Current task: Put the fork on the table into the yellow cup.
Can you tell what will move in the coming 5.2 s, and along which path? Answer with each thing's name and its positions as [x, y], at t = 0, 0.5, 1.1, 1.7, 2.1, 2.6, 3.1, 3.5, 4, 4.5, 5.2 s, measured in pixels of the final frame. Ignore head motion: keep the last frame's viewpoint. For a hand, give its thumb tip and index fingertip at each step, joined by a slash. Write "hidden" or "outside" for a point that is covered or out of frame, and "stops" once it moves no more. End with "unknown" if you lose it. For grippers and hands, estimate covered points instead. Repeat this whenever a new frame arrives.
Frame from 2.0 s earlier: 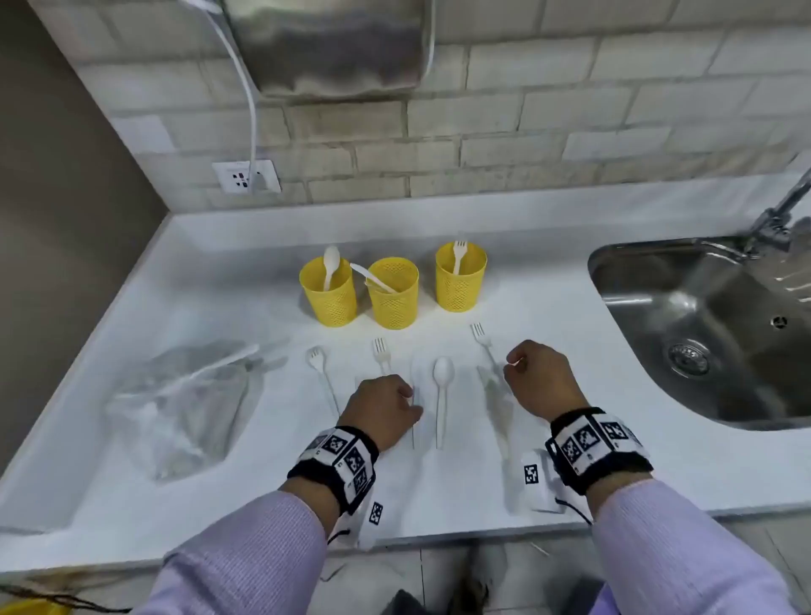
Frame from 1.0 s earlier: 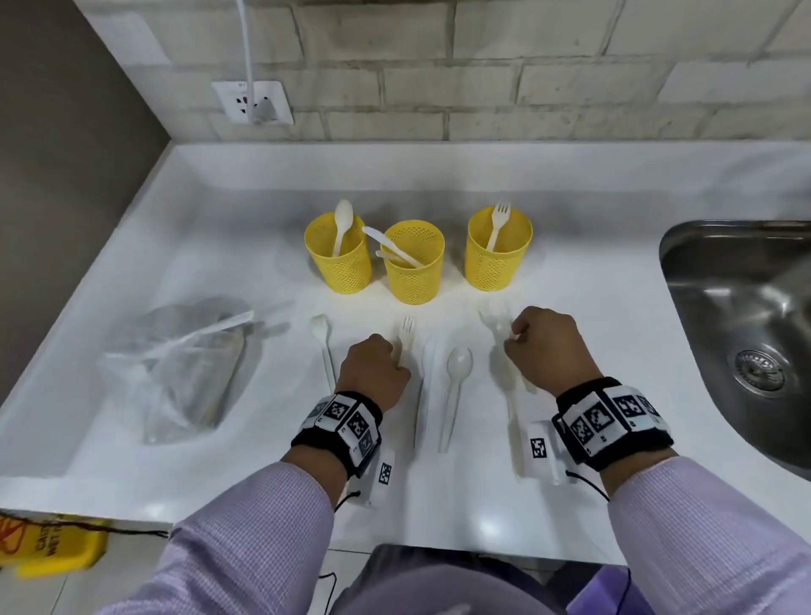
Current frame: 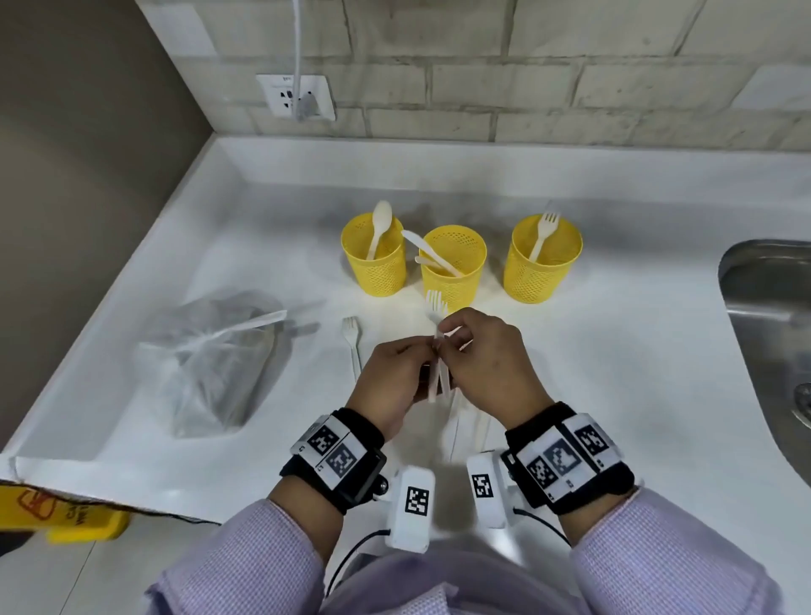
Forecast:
white plastic fork: [354, 347] [354, 347] [354, 347] [354, 352] [354, 355] [354, 360] [335, 375] [344, 370] [366, 368] [378, 356] [378, 331]
white plastic fork: [437, 340] [411, 348] [392, 327] [340, 328] [326, 325] [301, 336] [293, 350] [291, 344] [310, 341] [319, 344] [362, 343]
white plastic fork: [441, 345] [413, 379] [373, 427] [373, 427] [373, 427] [375, 411] [359, 388] [365, 400] [350, 392] [360, 385] [369, 357]
left hand: [432, 358]/[453, 361] [406, 360]/[418, 372] [384, 346]/[398, 360] [365, 362]/[337, 349] [338, 362]/[329, 357] [344, 371]/[315, 364] [328, 384]/[304, 382] [335, 378]/[305, 375] [357, 381]/[324, 375] [349, 345]/[334, 381] [358, 345]/[383, 373]
right hand: [441, 338]/[438, 331] [425, 358]/[409, 349] [414, 312]/[414, 303] [423, 379]/[429, 386] [366, 401]/[391, 405] [391, 385]/[398, 390] [383, 387]/[383, 384] [378, 372]/[383, 381] [379, 368]/[371, 367] [375, 349]/[385, 357] [365, 357]/[376, 368]

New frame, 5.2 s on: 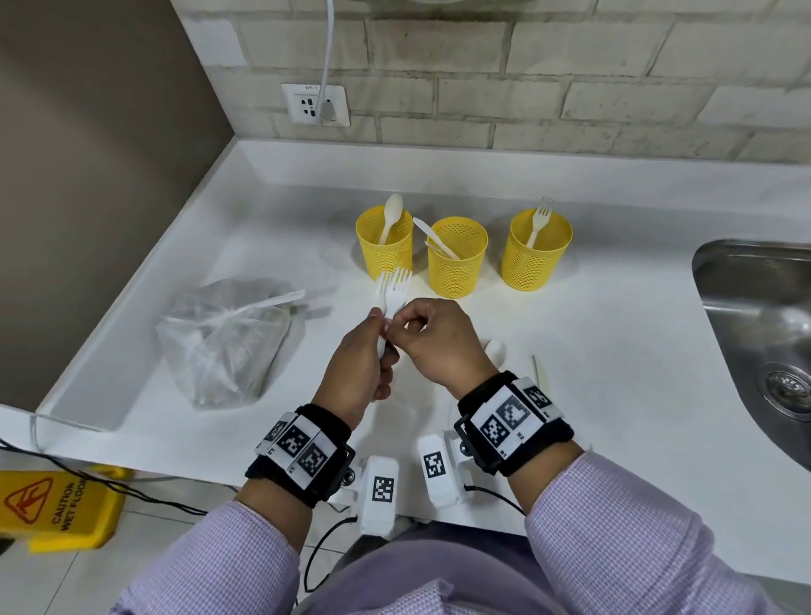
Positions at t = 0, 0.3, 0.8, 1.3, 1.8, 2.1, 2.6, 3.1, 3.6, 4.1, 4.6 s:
white plastic fork: [395, 298] [403, 313] [419, 325] [465, 332] [462, 326] [452, 323] [474, 316] [484, 318] [458, 308] [427, 304] [347, 284]
white plastic fork: [383, 304] [400, 316] [419, 325] [462, 334] [461, 328] [450, 324] [474, 316] [484, 318] [458, 308] [427, 304] [347, 284]
white plastic fork: [398, 298] [404, 313] [424, 326] [476, 332] [475, 326] [466, 322] [492, 315] [504, 316] [483, 308] [448, 302] [355, 279]
white plastic knife: [461, 358] [461, 358] [461, 358] hidden hidden hidden [514, 357] [518, 356] [493, 345] [459, 334] [382, 313]
cream plastic knife: [537, 372] [537, 372] [537, 372] [537, 372] [537, 372] [614, 392] [577, 358] [577, 350] [550, 341] [500, 329] [396, 300]
white plastic spoon: [494, 355] [494, 355] [494, 355] [494, 355] [494, 355] [494, 355] [494, 355] [494, 355] [505, 382] [493, 370] [440, 231]
left hand: [376, 312]/[398, 337] [392, 331]/[401, 347] [437, 357]/[412, 364] [474, 376]/[458, 372] [465, 371]/[454, 363] [456, 368]/[452, 367] [503, 364]/[477, 356] [511, 361]/[484, 359] [492, 349]/[466, 350] [449, 339]/[446, 343] [373, 316]/[370, 320]
right hand: [383, 322]/[392, 332] [395, 331]/[411, 337] [521, 310]/[520, 315] [538, 375]/[561, 378] [542, 383]/[563, 378] [561, 377]/[570, 377] [530, 329]/[528, 321] [517, 321]/[532, 326] [509, 365]/[503, 355] [495, 381]/[485, 372] [442, 245]/[443, 227]

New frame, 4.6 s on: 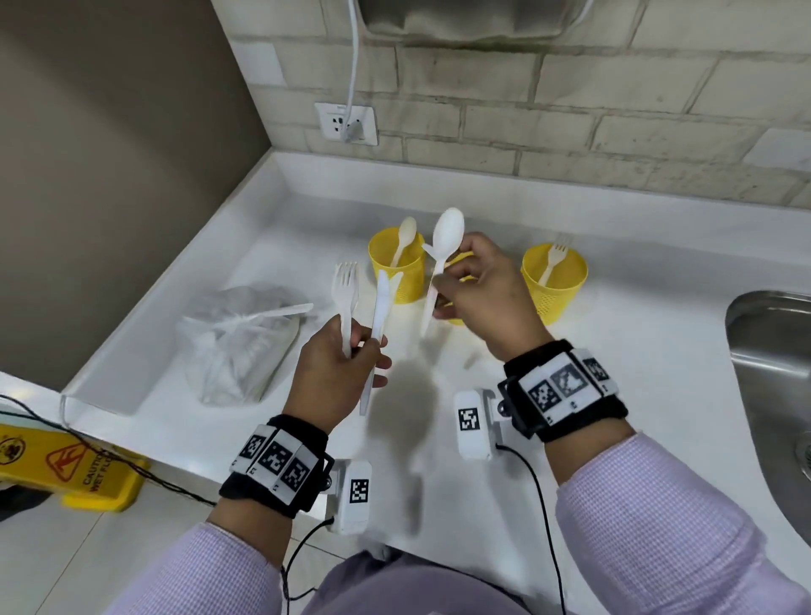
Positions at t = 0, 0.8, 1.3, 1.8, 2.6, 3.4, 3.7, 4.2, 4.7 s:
white plastic fork: [346, 308] [313, 276] [334, 270] [380, 265] [541, 254] [472, 276] [525, 270] [628, 229] [570, 237]
white plastic fork: [346, 308] [313, 276] [334, 270] [380, 265] [541, 254] [465, 276] [522, 270] [628, 229] [570, 237]
white plastic fork: [346, 308] [313, 276] [334, 270] [380, 265] [541, 254] [477, 274] [528, 270] [630, 233] [570, 237]
white plastic knife: [376, 340] [340, 297] [358, 284] [387, 285] [439, 289] [441, 293] [453, 285] [476, 224] [484, 257]
cream plastic knife: [376, 337] [336, 291] [355, 277] [387, 280] [443, 285] [444, 292] [446, 283] [472, 224] [477, 260]
white plastic spoon: [438, 266] [391, 226] [394, 237] stops
left hand: [368, 341]/[364, 345] [330, 304]/[326, 308] [348, 298]/[342, 303] [382, 301]/[404, 271] [428, 310]/[433, 281] [455, 308]/[457, 299] [459, 289]/[459, 281] [484, 222]/[471, 227] [477, 245]/[475, 213]
right hand: [441, 279]/[443, 262] [393, 223]/[403, 232] [404, 212]/[396, 209] [364, 264]/[383, 271] [550, 221]/[545, 223] [448, 284]/[448, 287] [528, 248]/[504, 250] [644, 212]/[648, 207] [571, 222]/[584, 229]

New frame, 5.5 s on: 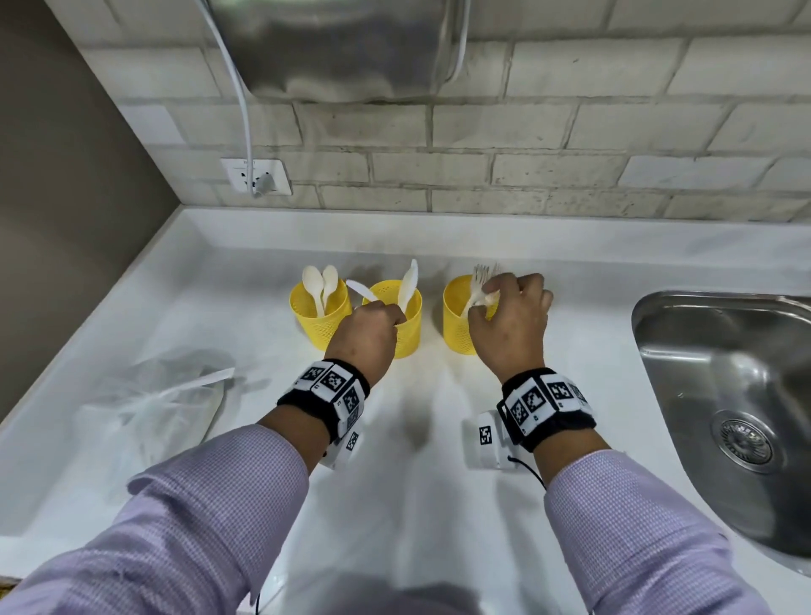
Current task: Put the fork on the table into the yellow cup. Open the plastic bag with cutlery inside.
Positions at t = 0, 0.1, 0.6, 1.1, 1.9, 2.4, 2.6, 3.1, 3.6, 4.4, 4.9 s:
translucent plastic bag of cutlery: [152, 418] [152, 418] [152, 418] [152, 418] [152, 418] [134, 435] [134, 434] [201, 432] [308, 444] [342, 448] [339, 454]
left hand: [388, 328]/[401, 320] [392, 326]/[400, 313] [323, 329]/[323, 305] [321, 327]/[321, 307] [160, 465]/[123, 441] [101, 434]/[74, 421] [108, 413]/[94, 402] [190, 424]/[172, 405] [302, 444]/[274, 416] [326, 423]/[323, 386] [316, 374]/[316, 372]
right hand: [481, 310]/[488, 291] [477, 325]/[479, 307] [469, 332]/[467, 324] [461, 332]/[463, 319] [282, 423]/[285, 395] [169, 460]/[188, 400] [159, 455]/[183, 398] [225, 439]/[242, 408] [333, 440]/[343, 423] [349, 434]/[364, 412] [372, 439]/[382, 440]

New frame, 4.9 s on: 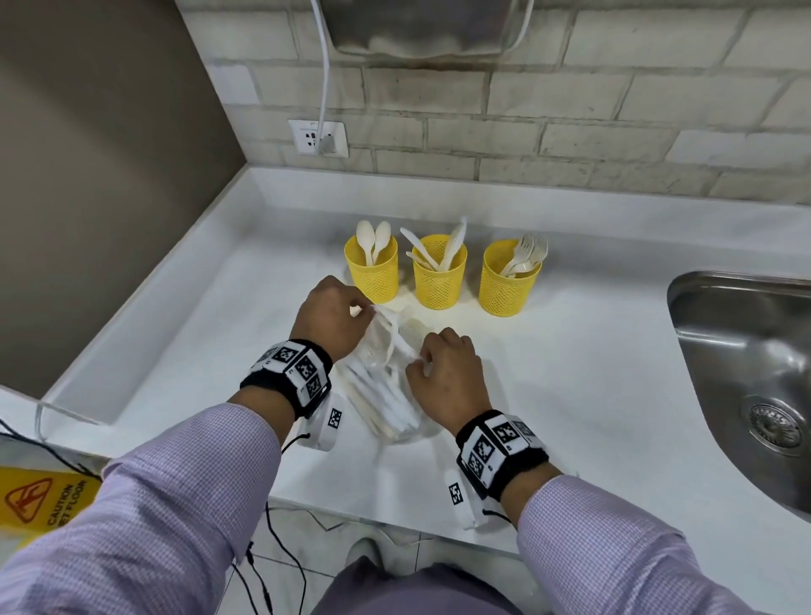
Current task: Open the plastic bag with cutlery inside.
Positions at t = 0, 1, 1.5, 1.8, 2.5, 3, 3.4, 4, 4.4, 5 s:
translucent plastic bag of cutlery: [387, 377] [391, 357] [393, 372] [393, 369] [393, 386] [398, 390] [397, 373] [393, 372] [395, 362] [400, 373]
left hand: [370, 307]/[369, 307] [329, 276]/[332, 299] [364, 321]/[334, 292] [331, 279]/[337, 299] [340, 347]/[357, 352] [360, 332]/[334, 327] [333, 313]/[345, 316] [339, 365]/[316, 368] [328, 356]/[329, 342] [346, 338]/[339, 348]
right hand: [417, 367]/[426, 369] [435, 303]/[435, 316] [417, 313]/[436, 312] [448, 330]/[454, 319] [446, 350]/[460, 345] [433, 339]/[463, 316] [447, 319]/[442, 339] [440, 359]/[468, 366] [457, 347]/[457, 340] [460, 342]/[455, 350]

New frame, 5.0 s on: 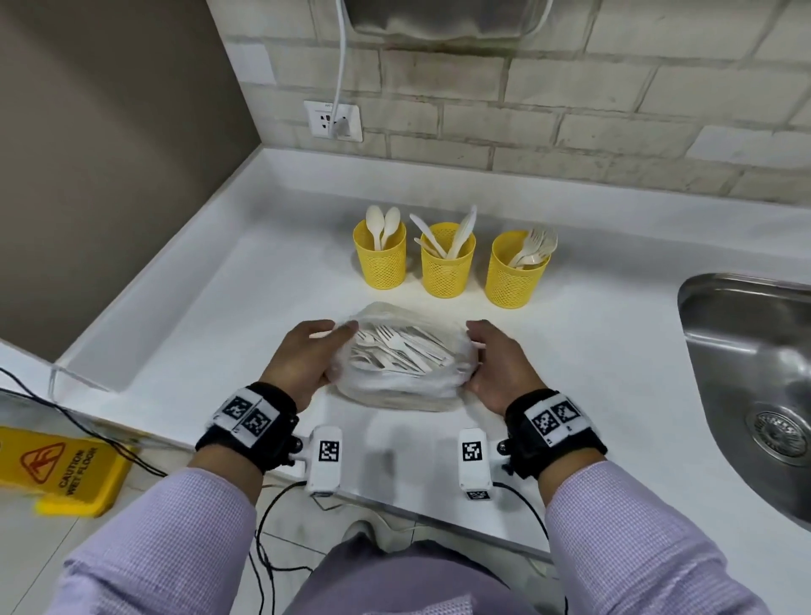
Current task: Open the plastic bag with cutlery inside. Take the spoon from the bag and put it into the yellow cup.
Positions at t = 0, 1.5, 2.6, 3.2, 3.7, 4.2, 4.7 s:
left hand: [350, 320]/[343, 330] [363, 360]/[327, 354] [347, 329]/[347, 333] [355, 330]/[350, 344] [360, 328]/[342, 326] [373, 332]/[324, 297] [350, 356]/[336, 306]
right hand: [463, 330]/[458, 337] [445, 340]/[474, 336] [447, 339]/[452, 339] [440, 334]/[446, 341] [453, 337]/[457, 342] [440, 356]/[456, 347] [432, 368]/[448, 341]

